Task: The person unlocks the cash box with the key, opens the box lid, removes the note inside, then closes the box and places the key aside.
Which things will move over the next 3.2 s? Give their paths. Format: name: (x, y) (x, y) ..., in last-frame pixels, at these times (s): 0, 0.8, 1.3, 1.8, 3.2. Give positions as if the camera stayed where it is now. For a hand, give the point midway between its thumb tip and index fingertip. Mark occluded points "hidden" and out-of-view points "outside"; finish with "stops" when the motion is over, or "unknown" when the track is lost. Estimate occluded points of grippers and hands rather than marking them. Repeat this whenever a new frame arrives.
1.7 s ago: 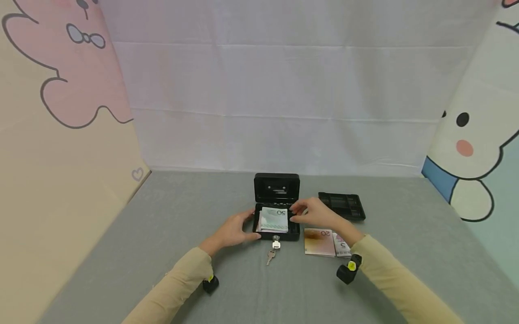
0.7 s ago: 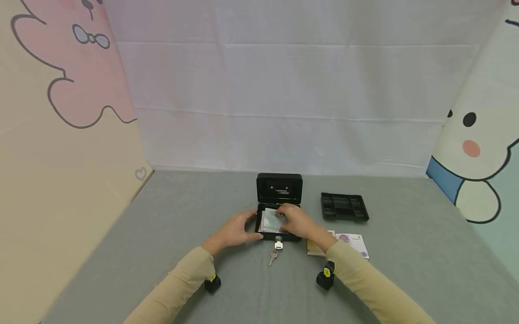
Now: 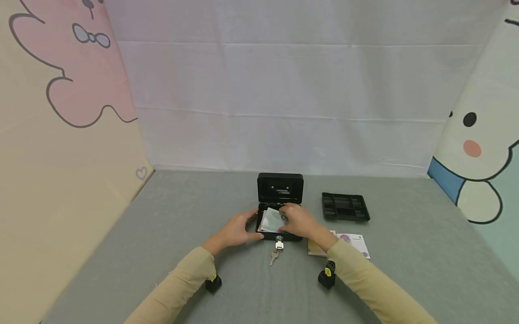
green 50 banknote: (275, 221) (276, 222) (278, 222) (281, 219) (301, 211)
right hand: (277, 221) (280, 216) (280, 216) (283, 209) (303, 199)

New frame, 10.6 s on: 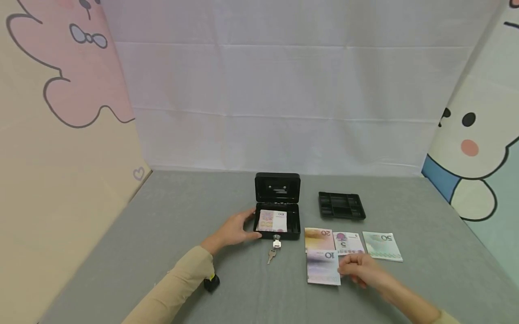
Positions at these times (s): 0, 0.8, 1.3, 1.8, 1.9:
right hand: (336, 271) (334, 275) (335, 274) (330, 240) (324, 233)

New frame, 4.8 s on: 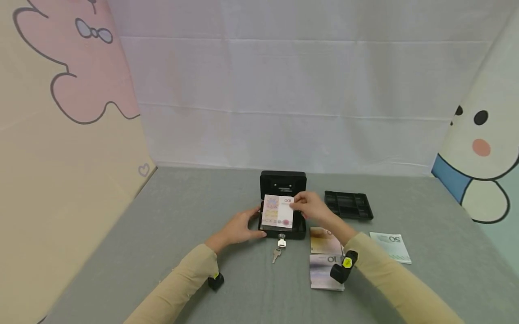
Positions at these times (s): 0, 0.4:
pink 100 banknote: (277, 212) (290, 203)
right hand: (290, 205) (304, 198)

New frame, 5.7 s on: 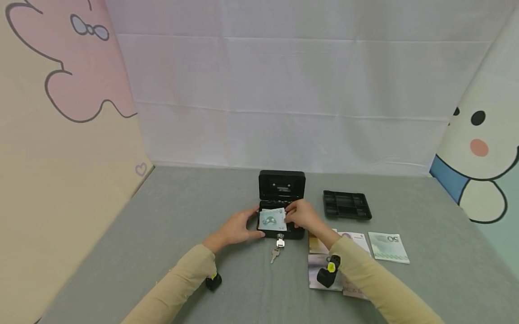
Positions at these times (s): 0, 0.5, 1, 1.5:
teal banknote with cartoon figure: (273, 220) (273, 218) (278, 210) (305, 205)
right hand: (283, 216) (282, 216) (290, 209) (317, 205)

